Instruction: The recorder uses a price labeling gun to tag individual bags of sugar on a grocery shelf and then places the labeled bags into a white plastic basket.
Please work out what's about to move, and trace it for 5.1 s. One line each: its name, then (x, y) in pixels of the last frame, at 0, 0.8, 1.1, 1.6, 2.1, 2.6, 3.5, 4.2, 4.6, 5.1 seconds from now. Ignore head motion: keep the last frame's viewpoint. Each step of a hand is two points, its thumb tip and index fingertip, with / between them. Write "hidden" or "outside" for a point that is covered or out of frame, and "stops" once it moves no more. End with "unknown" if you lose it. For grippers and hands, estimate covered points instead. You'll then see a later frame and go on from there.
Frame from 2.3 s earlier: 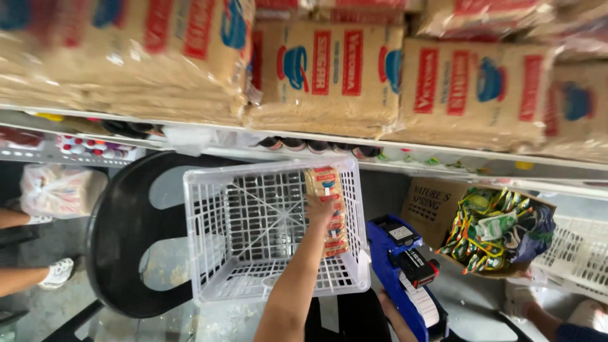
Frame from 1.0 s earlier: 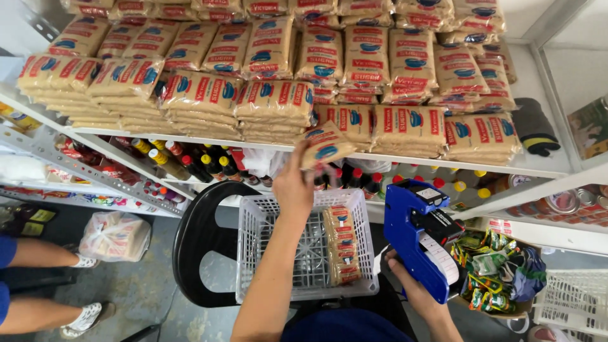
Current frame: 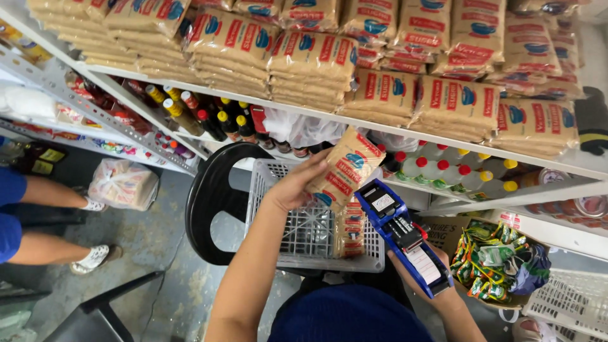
blue price labeling gun: (403, 236) (396, 230) (392, 229) (415, 245) (451, 259) (439, 263) (429, 265) (451, 230) (490, 234) (493, 212)
brown sugar bag: (347, 168) (360, 175) (363, 176) (347, 189) (341, 216) (348, 205) stops
brown sugar bag: (458, 105) (458, 105) (458, 105) (458, 105) (458, 105) (458, 105) (458, 105) (458, 105) (458, 105) (471, 105)
left hand: (325, 165)/(337, 148) (330, 148)/(361, 156) (336, 152)/(364, 158) (337, 181)/(343, 170) (343, 213)/(337, 206) (351, 200)/(344, 192) (349, 203)/(343, 195) (435, 115)/(433, 103) (467, 93)/(449, 66) (472, 110)/(439, 79)
right hand: (391, 254)/(397, 249) (384, 248)/(389, 243) (383, 249)/(388, 245) (398, 263)/(399, 253) (424, 278)/(424, 272) (415, 278)/(417, 272) (412, 283)/(416, 276) (427, 254)/(429, 244) (459, 258)/(460, 250) (466, 237)/(468, 232)

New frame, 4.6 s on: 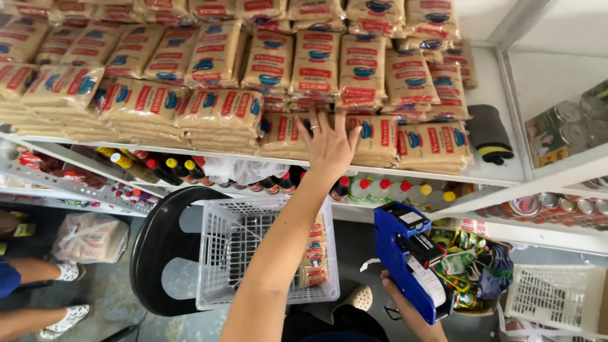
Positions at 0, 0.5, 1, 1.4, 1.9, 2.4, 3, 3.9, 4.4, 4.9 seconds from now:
blue price labeling gun: (409, 255) (406, 234) (411, 234) (396, 248) (372, 252) (365, 257) (387, 263) (383, 266) (375, 262) (392, 255)
brown sugar bag: (366, 135) (367, 138) (354, 166) (332, 191) (318, 199) (306, 205) (299, 238) (314, 262) stops
left hand: (359, 130)/(340, 108) (365, 144)/(334, 121) (351, 174)/(339, 156) (317, 179)/(325, 175) (305, 186)/(313, 187) (294, 193)/(301, 190) (294, 230)/(296, 229) (309, 259)/(307, 255) (310, 258)/(305, 252) (319, 230)/(321, 224)
right hand: (386, 282)/(386, 274) (386, 262)/(388, 256) (386, 256)/(389, 247) (371, 266)/(375, 253) (358, 269)/(366, 252) (354, 279)/(360, 264) (366, 285)/(367, 275) (365, 282)/(365, 274) (361, 280)/(362, 272) (373, 271)/(373, 262)

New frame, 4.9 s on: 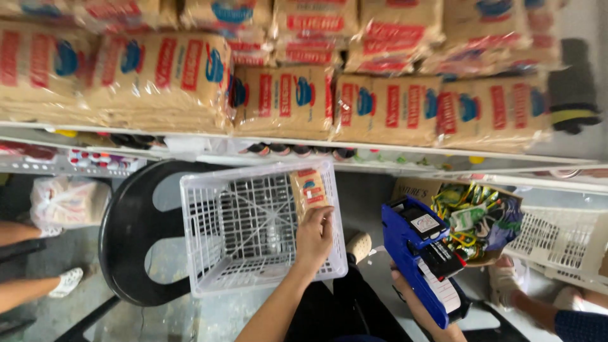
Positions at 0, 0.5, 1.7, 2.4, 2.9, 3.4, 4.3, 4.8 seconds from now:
blue price labeling gun: (421, 255) (469, 254) (495, 262) (461, 271) (417, 259) (395, 263) (363, 286) (387, 267)
brown sugar bag: (388, 107) (388, 107) (383, 138) (348, 187) (315, 212) (301, 238) (272, 248) (277, 229)
left hand: (328, 217)/(331, 209) (411, 159)/(423, 110) (386, 157)/(363, 129) (332, 210)/(310, 162) (279, 202)/(288, 166) (283, 214)/(295, 178) (277, 233)/(285, 198) (269, 218)/(269, 209)
right hand: (395, 273)/(396, 261) (428, 276)/(429, 262) (450, 285)/(450, 271) (423, 292)/(424, 276) (385, 284)/(390, 259) (373, 286)/(378, 262) (367, 302)/(370, 281) (360, 290)/(361, 279)

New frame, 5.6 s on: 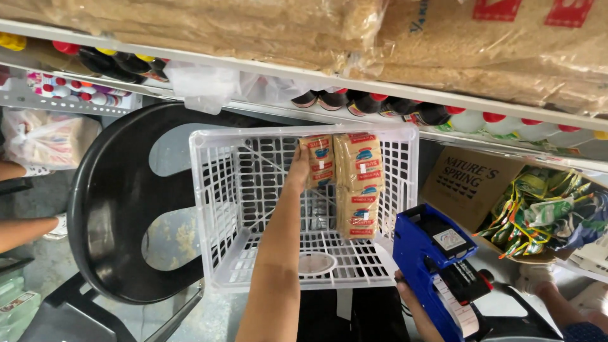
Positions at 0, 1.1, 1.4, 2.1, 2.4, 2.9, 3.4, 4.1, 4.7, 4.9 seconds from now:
blue price labeling gun: (442, 269) (470, 269) (534, 312) outside (605, 280) (597, 289) (537, 276) (470, 256) (473, 251) (459, 243)
brown sugar bag: (318, 161) (306, 166) (306, 166) (306, 166) (306, 166) (306, 166) (306, 166) (306, 166) hidden hidden
brown sugar bag: (485, 20) (485, 20) (485, 20) (485, 20) (503, 35) (512, 146) outside outside (270, 217) (283, 196)
left hand: (302, 144)/(300, 143) (288, 203)/(288, 189) (333, 198)/(333, 180) (346, 57)/(287, 43) (334, 55)/(296, 64) (412, 113)/(397, 85) (381, 247)/(399, 179) outside/(353, 237) (258, 214)/(269, 185) (272, 199)/(275, 183)
right hand: (399, 284)/(404, 271) (420, 288)/(423, 274) (464, 323)/(469, 306) outside/(556, 330) (538, 323)/(538, 303) (541, 330)/(547, 310) (489, 303)/(494, 277) (439, 290)/(442, 270) (434, 286)/(436, 265) (426, 279)/(425, 261)

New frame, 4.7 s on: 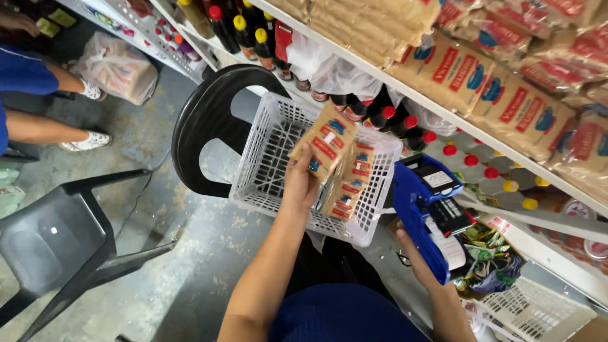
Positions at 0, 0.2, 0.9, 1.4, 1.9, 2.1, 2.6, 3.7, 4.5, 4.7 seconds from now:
blue price labeling gun: (430, 214) (422, 214) (410, 236) (405, 235) (412, 238) (424, 233) (484, 213) (502, 227) (482, 228) (461, 221)
brown sugar bag: (325, 143) (314, 155) (329, 154) (329, 154) (327, 157) (327, 157) (327, 157) (327, 157) hidden hidden
brown sugar bag: (445, 68) (445, 68) (445, 68) (445, 68) (445, 68) (445, 68) (445, 68) (453, 65) (440, 131) (440, 138)
left hand: (309, 147)/(317, 137) (301, 159)/(304, 152) (319, 159)/(319, 156) (319, 158)/(320, 156) (312, 168)/(325, 168) (341, 171)/(343, 169) (398, 83)/(370, 65) (396, 49)/(387, 57) (407, 126)/(411, 108) (403, 135)/(408, 113)
right hand: (400, 233)/(405, 220) (394, 234)/(397, 223) (388, 255)/(392, 245) (383, 254)/(388, 246) (389, 257)/(393, 248) (397, 250)/(404, 238) (442, 231)/(446, 221) (462, 245)/(464, 235) (449, 245)/(453, 237) (432, 240)/(436, 229)

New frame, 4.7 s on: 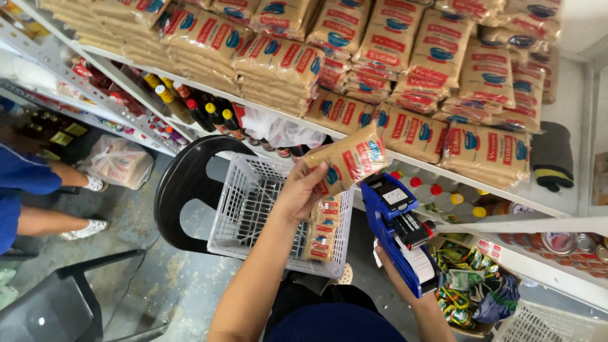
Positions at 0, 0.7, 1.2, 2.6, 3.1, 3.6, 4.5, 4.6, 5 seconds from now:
blue price labeling gun: (399, 230) (395, 226) (384, 228) (391, 262) hidden hidden (457, 227) (465, 230) (469, 231)
brown sugar bag: (346, 161) (327, 175) (318, 175) (292, 190) (300, 185) (306, 184) stops
left hand: (324, 164)/(330, 149) (321, 179)/(328, 164) (316, 182)/(324, 165) (291, 210)/(293, 205) (299, 206)/(302, 202) (303, 215)/(305, 213) (407, 119)/(377, 113) (412, 119)/(377, 114) (403, 110)/(374, 98)
right hand: (379, 251)/(382, 241) (368, 244)/(371, 235) (363, 249)/(364, 241) (372, 281)/(375, 271) unknown

